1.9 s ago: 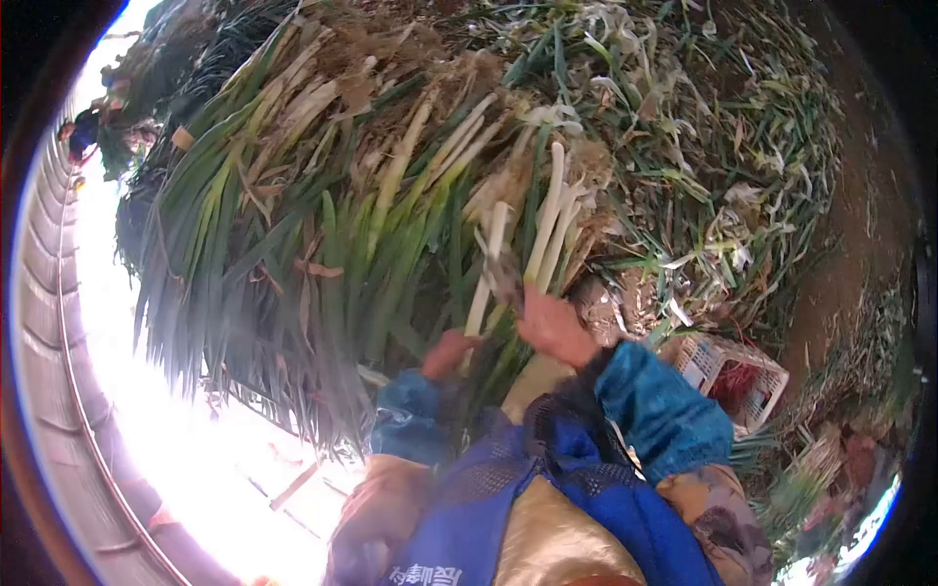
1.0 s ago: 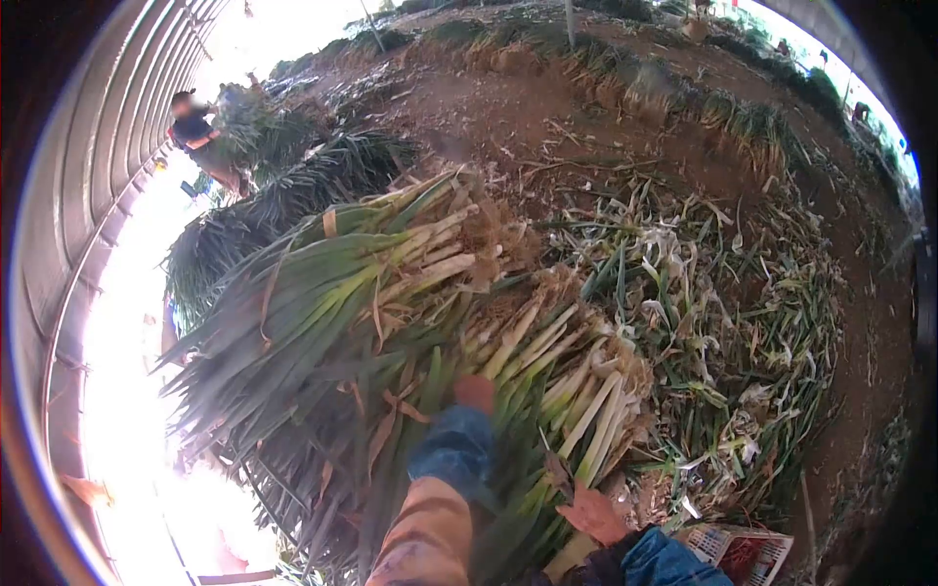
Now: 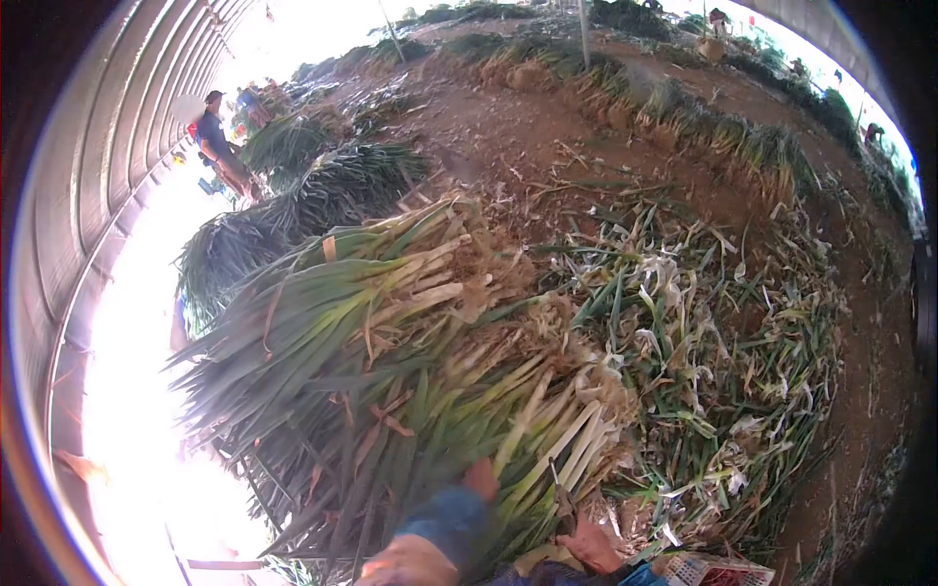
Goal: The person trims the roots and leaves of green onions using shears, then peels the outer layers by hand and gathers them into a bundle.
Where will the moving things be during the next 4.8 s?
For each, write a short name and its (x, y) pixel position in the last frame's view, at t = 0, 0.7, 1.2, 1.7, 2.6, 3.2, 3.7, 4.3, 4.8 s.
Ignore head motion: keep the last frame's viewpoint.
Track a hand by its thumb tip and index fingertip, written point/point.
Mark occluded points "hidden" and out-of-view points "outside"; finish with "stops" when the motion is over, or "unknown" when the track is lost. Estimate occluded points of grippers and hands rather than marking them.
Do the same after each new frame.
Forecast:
metal shears-like trimming tool: (564, 501) (518, 514) (520, 498) (523, 456) (556, 474) (545, 445) (553, 484) (477, 473) (518, 475)
green onion: (511, 439) (502, 446) (499, 465) (499, 468) (512, 427) (523, 470) (546, 451) stops
green onion: hidden hidden hidden hidden hidden hidden (492, 396) (472, 417) (484, 416)
left hand: (497, 479)/(488, 468) (492, 467)/(486, 450) (483, 494)/(478, 471) (476, 513)/(469, 493) (500, 470)/(492, 446) (497, 528)/(495, 503) (465, 428)/(455, 405) (444, 482)/(434, 472) (470, 434)/(466, 430)
right hand: (557, 540)/(579, 521) (523, 551)/(542, 525) (534, 531)/(544, 512) (534, 486)/(543, 480) (550, 513)/(571, 491) (547, 473)/(561, 460) (558, 514)/(573, 498) (489, 515)/(502, 482) (522, 509)/(539, 484)

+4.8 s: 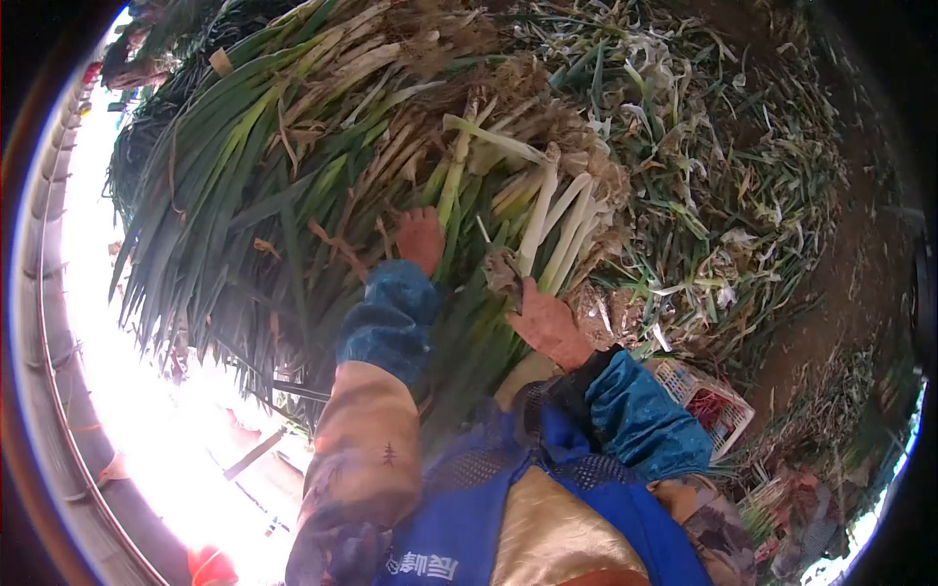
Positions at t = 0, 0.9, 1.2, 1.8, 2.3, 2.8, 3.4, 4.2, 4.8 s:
metal shears-like trimming tool: (501, 271) (495, 269) (516, 255) (513, 249) (497, 241) (490, 343) (487, 215) (482, 219) (487, 241)
green onion: (448, 198) (453, 210) (465, 200) (458, 223) (459, 246) (442, 260) (447, 257) (448, 258) (495, 268)
left hand: (434, 224)/(428, 219) (434, 241)/(437, 246) (442, 237)/(440, 236) (458, 279)/(443, 255) (454, 308)/(437, 276) (449, 302)/(432, 294) (449, 305)/(436, 296) (448, 305)/(433, 294) (488, 334)/(473, 308)
right hand: (511, 317)/(529, 282) (505, 321)/(521, 290) (522, 296)/(541, 268) (516, 300)/(537, 276) (510, 285)/(521, 267) (514, 387)/(524, 344) (497, 260)/(514, 239) (498, 256)/(514, 238) (506, 290)/(521, 260)

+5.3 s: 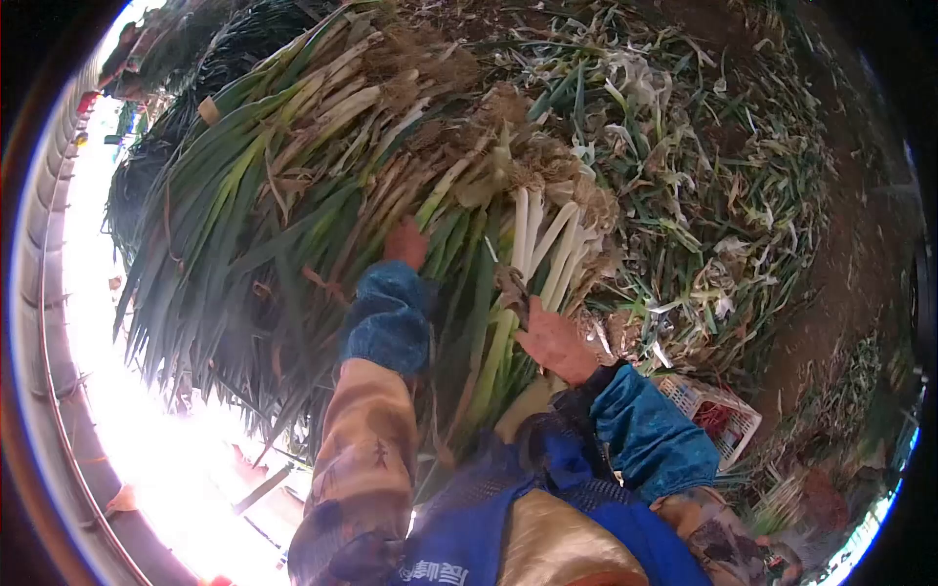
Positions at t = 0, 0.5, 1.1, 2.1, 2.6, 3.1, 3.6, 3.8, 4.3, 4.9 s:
metal shears-like trimming tool: (511, 289) (482, 321) (481, 328) (499, 354) (473, 351) (494, 304) (489, 321) (494, 311) (483, 297) (527, 284)
green onion: (427, 209) (444, 273) (438, 289) (437, 276) (438, 273) (446, 267) (455, 285) (442, 305) (440, 318) (490, 292)
left hand: (423, 237)/(409, 220) (437, 298)/(425, 289) (427, 324)/(422, 318) (433, 314)/(418, 305) (410, 221)/(415, 224) (439, 313)/(435, 306) (448, 346)/(434, 306) (442, 366)/(432, 329) (443, 366)/(424, 330) (480, 350)/(473, 316)
right hand: (521, 335)/(537, 306) (500, 372)/(516, 328) (500, 373)/(512, 341) (522, 403)/(530, 360) (496, 387)/(504, 345) (506, 350)/(526, 327) (508, 368)/(522, 332) (511, 361)/(523, 330) (501, 336)/(513, 315) (539, 324)/(548, 310)

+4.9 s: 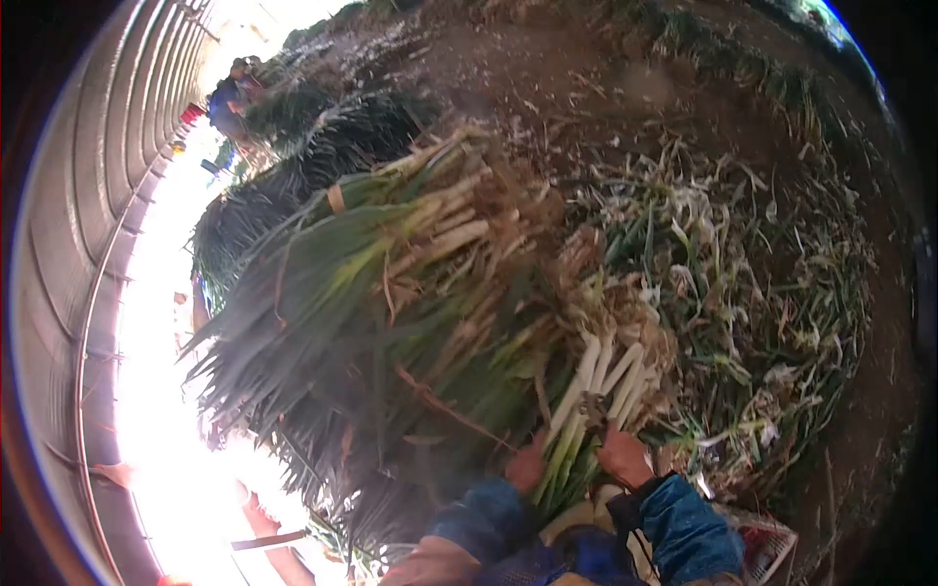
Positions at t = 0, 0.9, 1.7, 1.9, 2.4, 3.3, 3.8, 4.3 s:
metal shears-like trimming tool: (594, 413) (581, 411) (546, 446) (557, 454) (568, 455) (564, 468) (569, 423) (567, 385)
green onion: hidden hidden (532, 390) (530, 413) (527, 417) (530, 434) (531, 432) (533, 422)
left hand: (541, 468)/(540, 437) (487, 407)/(457, 384) (470, 467)/(463, 452) (475, 507)/(464, 491) (492, 466)/(491, 462) (518, 454)/(515, 456) (508, 456)/(509, 435) (527, 446)/(515, 437)
right hand: (599, 447)/(608, 437) (580, 452)/(597, 433) (554, 491)/(573, 455) (563, 495)/(583, 460) (574, 494)/(591, 463) (574, 506)/(590, 477) (573, 457)/(590, 439) (574, 414)/(586, 400)

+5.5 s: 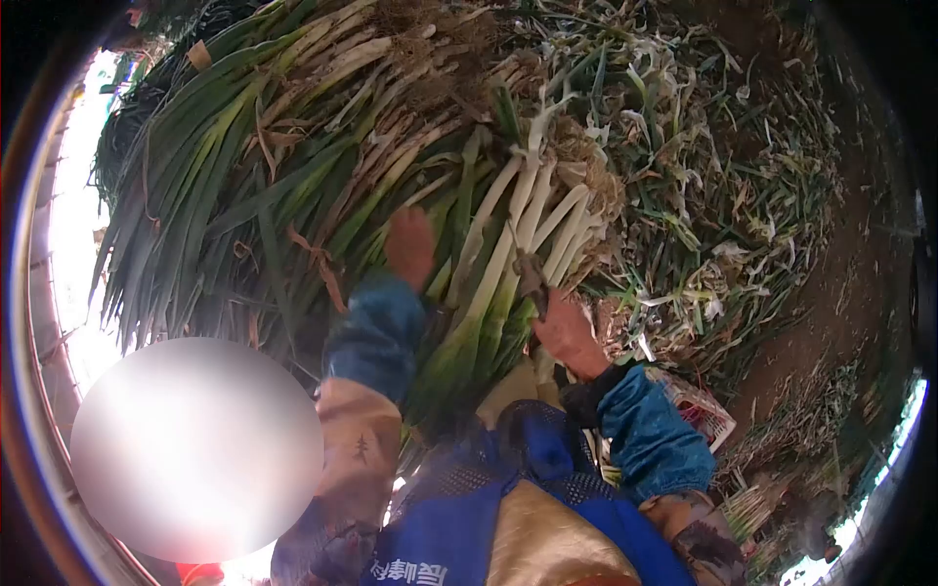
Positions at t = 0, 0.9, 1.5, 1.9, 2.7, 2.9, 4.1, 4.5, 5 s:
metal shears-like trimming tool: (531, 275) (433, 292) (504, 274) (489, 280) (521, 350) (519, 349) (523, 303) (558, 281) (567, 259)
thin green onion: (393, 227) (240, 434) hidden hidden hidden hidden hidden hidden hidden
thick green onion: hidden (411, 231) (446, 214) (450, 258) (462, 300) (464, 264) (442, 235) (513, 287) (518, 275)
left hand: (429, 225)/(424, 220) (192, 455)/(185, 455) (446, 231)/(431, 226) (443, 301)/(423, 287) (449, 354)/(441, 336) (466, 292)/(458, 281) (438, 272)/(430, 260) (494, 322)/(489, 310) (491, 320)/(486, 305)
right hand: (536, 320)/(555, 292) (457, 332)/(470, 302) (508, 322)/(529, 296) (495, 330)/(518, 303) (532, 404)/(551, 364) (531, 401)/(550, 363) (521, 364)/(553, 328) (552, 325)/(574, 310) (561, 303)/(580, 292)

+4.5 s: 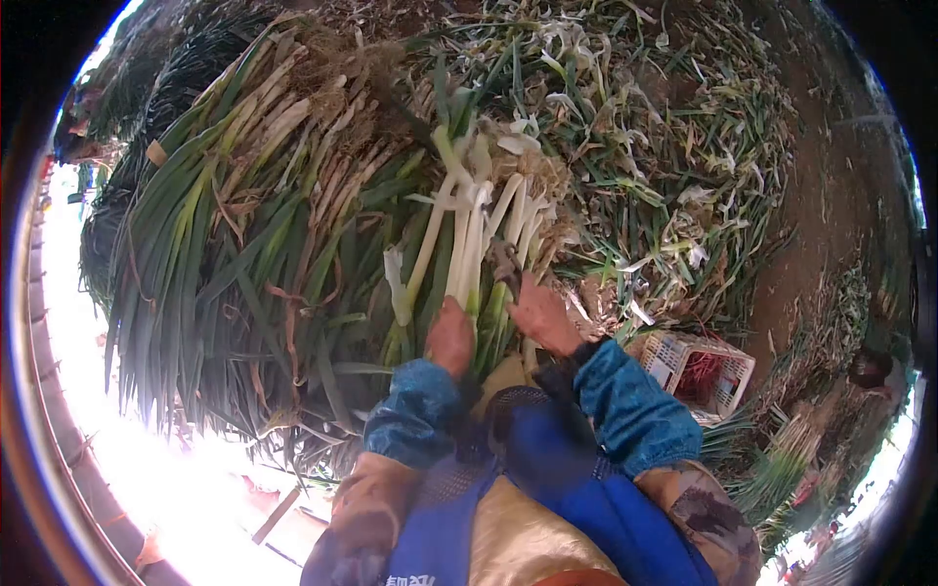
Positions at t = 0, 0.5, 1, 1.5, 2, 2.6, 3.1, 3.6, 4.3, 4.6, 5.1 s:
metal shears-like trimming tool: (504, 264) (507, 242) (499, 231) (491, 257) (460, 272) (445, 275) (427, 309) (419, 307) (431, 295) (435, 329) (430, 311)
thick green onion: (460, 278) (459, 267) (462, 265) (439, 270) stops
green onion: hidden hidden hidden hidden hidden hidden (382, 250) (379, 249) (386, 294) (388, 284) (401, 308)
bunch of unpeeled green onions: (208, 176) (208, 176) (208, 176) (208, 176) (208, 176) (225, 227) (240, 255) (245, 246) stops
left hand: (459, 318)/(452, 308) (456, 317)/(449, 305) (457, 314)/(449, 303) (407, 363)/(400, 346) (354, 357)/(338, 341) (222, 333)/(210, 319) (391, 422)/(368, 399) (373, 290)/(372, 283) (399, 332)/(377, 317) (401, 310)/(381, 303) (414, 343)/(399, 327)
right hand: (509, 305)/(528, 286) (512, 283)/(530, 268) (497, 266)/(507, 260) (499, 301)/(517, 277) (472, 311)/(486, 284) (459, 322)/(470, 288) (450, 350)/(457, 313) (445, 339)/(453, 317) (458, 335)/(470, 311) (466, 366)/(472, 342) (462, 344)/(469, 327)

